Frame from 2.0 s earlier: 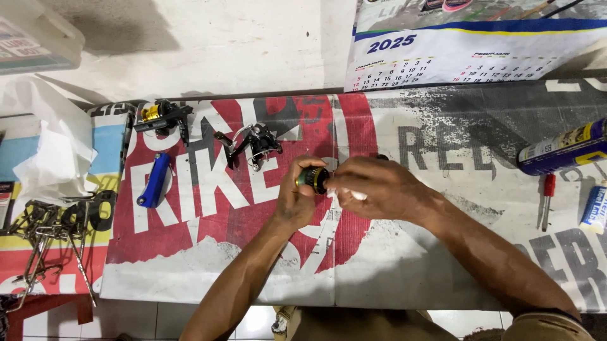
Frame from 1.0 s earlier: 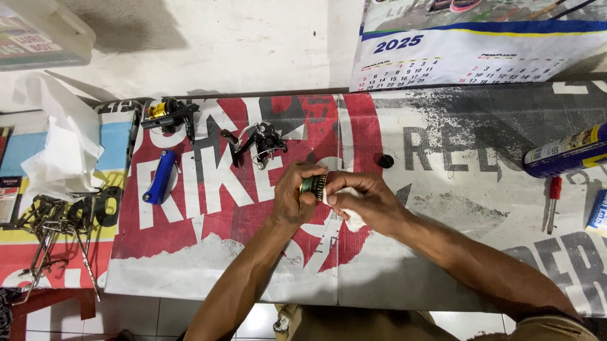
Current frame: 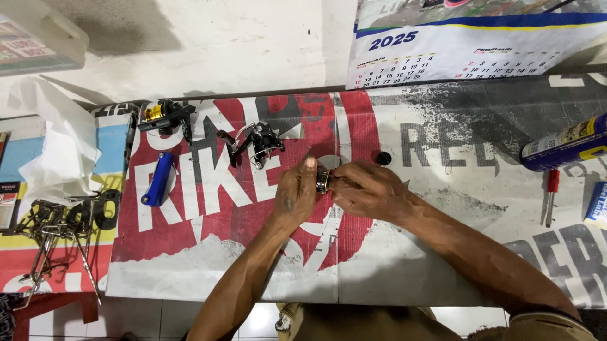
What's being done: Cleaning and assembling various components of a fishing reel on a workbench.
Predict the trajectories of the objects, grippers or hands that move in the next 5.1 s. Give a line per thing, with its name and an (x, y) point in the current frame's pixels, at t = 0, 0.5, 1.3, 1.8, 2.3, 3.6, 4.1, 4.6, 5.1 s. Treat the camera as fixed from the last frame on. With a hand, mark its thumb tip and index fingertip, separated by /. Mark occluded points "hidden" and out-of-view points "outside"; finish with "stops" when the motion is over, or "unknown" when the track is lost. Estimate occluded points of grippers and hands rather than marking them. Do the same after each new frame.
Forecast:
black and gold reel spool: (322, 180) (322, 181) (315, 160) (307, 175) (312, 176) (327, 172) (327, 173) (327, 176) (310, 175)
crumpled white tissue wad: (350, 196) (356, 204) (381, 159) (372, 161) (337, 173) (354, 171) (356, 180) (355, 189) (372, 166)
left hand: (315, 168)/(316, 163) (327, 192)/(327, 167) (298, 168)/(310, 143) (292, 165)/(324, 149) (297, 163)/(325, 148) (316, 167)/(331, 154) (314, 166)/(330, 156) (317, 164)/(334, 162) (286, 155)/(332, 170)
right hand: (339, 179)/(331, 182) (339, 189)/(342, 195) (370, 162)/(357, 161) (355, 165)/(346, 153) (350, 176)/(336, 176) (339, 185)/(335, 180) (341, 177)/(343, 175) (339, 186)/(344, 183) (358, 170)/(356, 151)

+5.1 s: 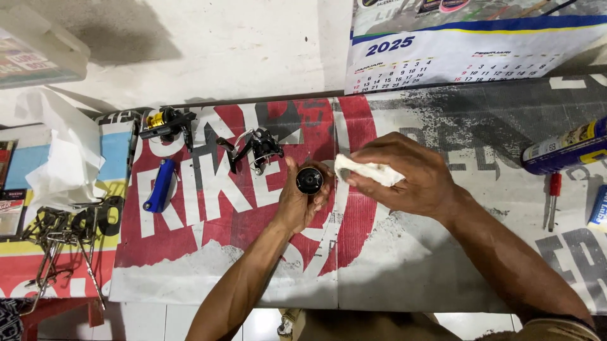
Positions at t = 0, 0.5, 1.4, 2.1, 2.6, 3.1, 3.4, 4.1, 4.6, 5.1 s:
black and gold reel spool: (309, 179) (323, 178) (326, 172) (327, 169) (323, 168) (327, 172) (327, 171) (312, 170) (320, 174) (325, 175)
crumpled white tissue wad: (368, 171) (330, 172) (359, 171) (362, 169) (371, 166) (361, 178) (355, 184) (375, 155) (351, 180) (353, 181)
left hand: (285, 160)/(331, 174) (307, 164)/(331, 164) (325, 179)/(323, 150) (321, 178)/(318, 146) (306, 168)/(315, 145) (324, 179)/(320, 151) (323, 180)/(316, 154) (291, 164)/(314, 147) (301, 165)/(322, 150) (312, 169)/(326, 153)
right hand: (355, 175)/(352, 157) (338, 182)/(327, 180) (339, 175)/(336, 149) (343, 177)/(347, 145) (355, 170)/(353, 158) (344, 185)/(344, 178) (344, 189)/(342, 188) (359, 153)/(352, 143) (349, 180)/(332, 167) (338, 180)/(327, 178)

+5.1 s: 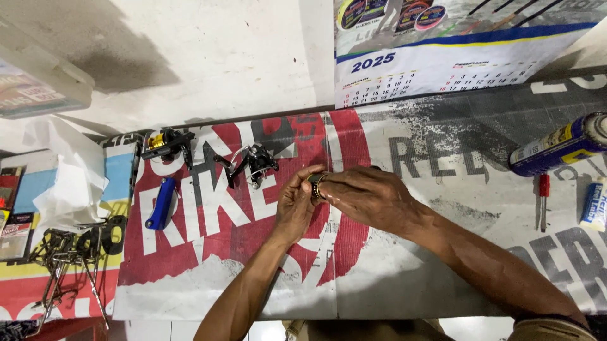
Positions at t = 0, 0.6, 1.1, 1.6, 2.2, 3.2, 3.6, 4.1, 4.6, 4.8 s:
black and gold reel spool: (318, 187) (318, 184) (317, 183) (309, 187) (307, 186) (319, 184) (307, 177) (311, 179) stops
crumpled white tissue wad: (342, 190) (344, 191) (345, 197) (350, 193) (343, 189) (346, 196) (361, 164) (323, 189) (342, 197) (337, 197)
left hand: (304, 181)/(319, 165) (306, 183)/(316, 165) (304, 181)/(314, 163) (287, 173)/(319, 175) (290, 173)/(319, 176) (304, 174)/(319, 168) (290, 172)/(309, 158) (295, 174)/(307, 158) (305, 183)/(309, 164) (304, 182)/(307, 163)
right hand: (327, 190)/(316, 188) (331, 190)/(327, 182) (327, 190)/(317, 184) (346, 194)/(334, 186) (336, 194)/(324, 181) (338, 189)/(327, 182) (357, 162)/(342, 153) (334, 191)/(323, 184) (334, 196)/(326, 189) (329, 192)/(319, 184)

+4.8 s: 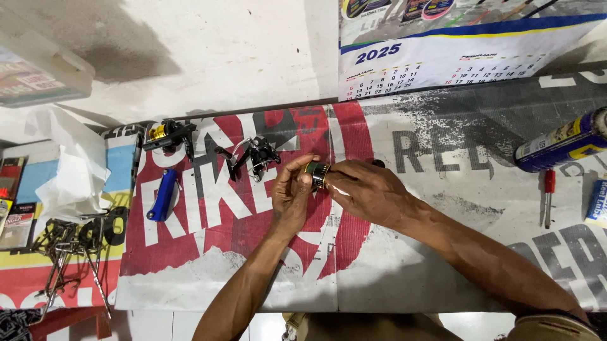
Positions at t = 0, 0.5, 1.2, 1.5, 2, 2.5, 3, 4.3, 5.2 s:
black and gold reel spool: (317, 174) (318, 176) (302, 173) (305, 174) (305, 173) (313, 176) (311, 175) (313, 177) (307, 175)
crumpled white tissue wad: (340, 190) (347, 178) (361, 166) (352, 175) (343, 192) (330, 183) (344, 199) stops
left hand: (306, 175)/(309, 157) (313, 180)/(308, 161) (283, 166)/(301, 149) (285, 166)/(301, 150) (285, 166)/(300, 150) (292, 168)/(308, 154) (293, 167)/(308, 156) (296, 167)/(312, 157) (289, 164)/(308, 153)
right hand: (331, 185)/(322, 177) (327, 180)/(334, 172) (349, 143)/(347, 134) (339, 154)/(335, 146) (333, 191)/(316, 173) (333, 191)/(311, 180) (340, 190)/(315, 184) stops

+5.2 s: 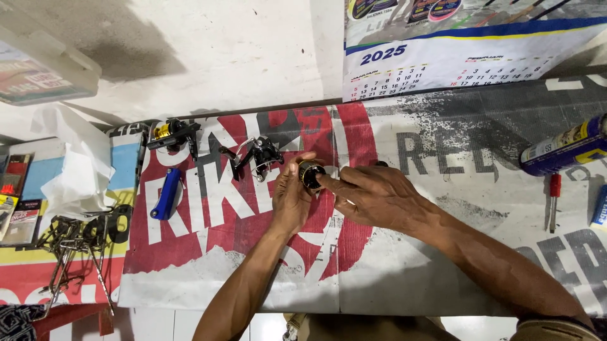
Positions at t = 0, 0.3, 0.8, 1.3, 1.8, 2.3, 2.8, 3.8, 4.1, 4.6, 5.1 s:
crumpled white tissue wad: (348, 201) (346, 205) (345, 201) (346, 201) (355, 193) (345, 200) (358, 180) (342, 195) (342, 195) (342, 198) (341, 204)
right hand: (341, 189)/(322, 181) (336, 197)/(323, 191) (341, 189)/(318, 178) (334, 193)/(321, 178) (347, 186)/(326, 174) (334, 199)/(319, 187) (350, 176)/(332, 164) (339, 194)/(321, 170) (336, 195)/(321, 166) (336, 197)/(320, 165) (335, 200)/(317, 177)

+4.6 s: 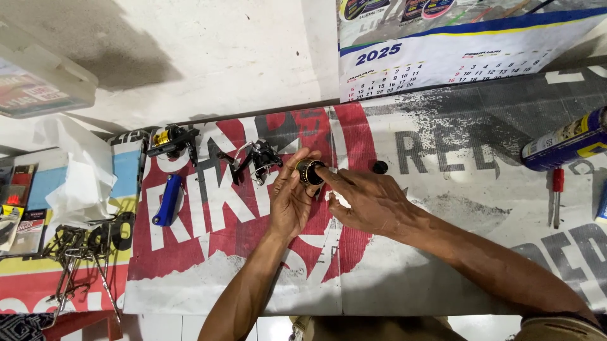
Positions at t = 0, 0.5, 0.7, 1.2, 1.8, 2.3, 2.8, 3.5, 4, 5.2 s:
crumpled white tissue wad: (340, 199) (338, 205) (340, 206) hidden hidden (357, 186) (350, 198) (350, 202) (350, 201) (336, 207)
right hand: (333, 199)/(316, 167) (332, 201)/(314, 180) (336, 197)/(311, 176) (334, 195)/(316, 182) (336, 193)/(325, 184) (348, 187)/(327, 163) (344, 196)/(321, 183) (342, 189)/(321, 185) (341, 196)/(317, 179) (327, 212)/(310, 192)

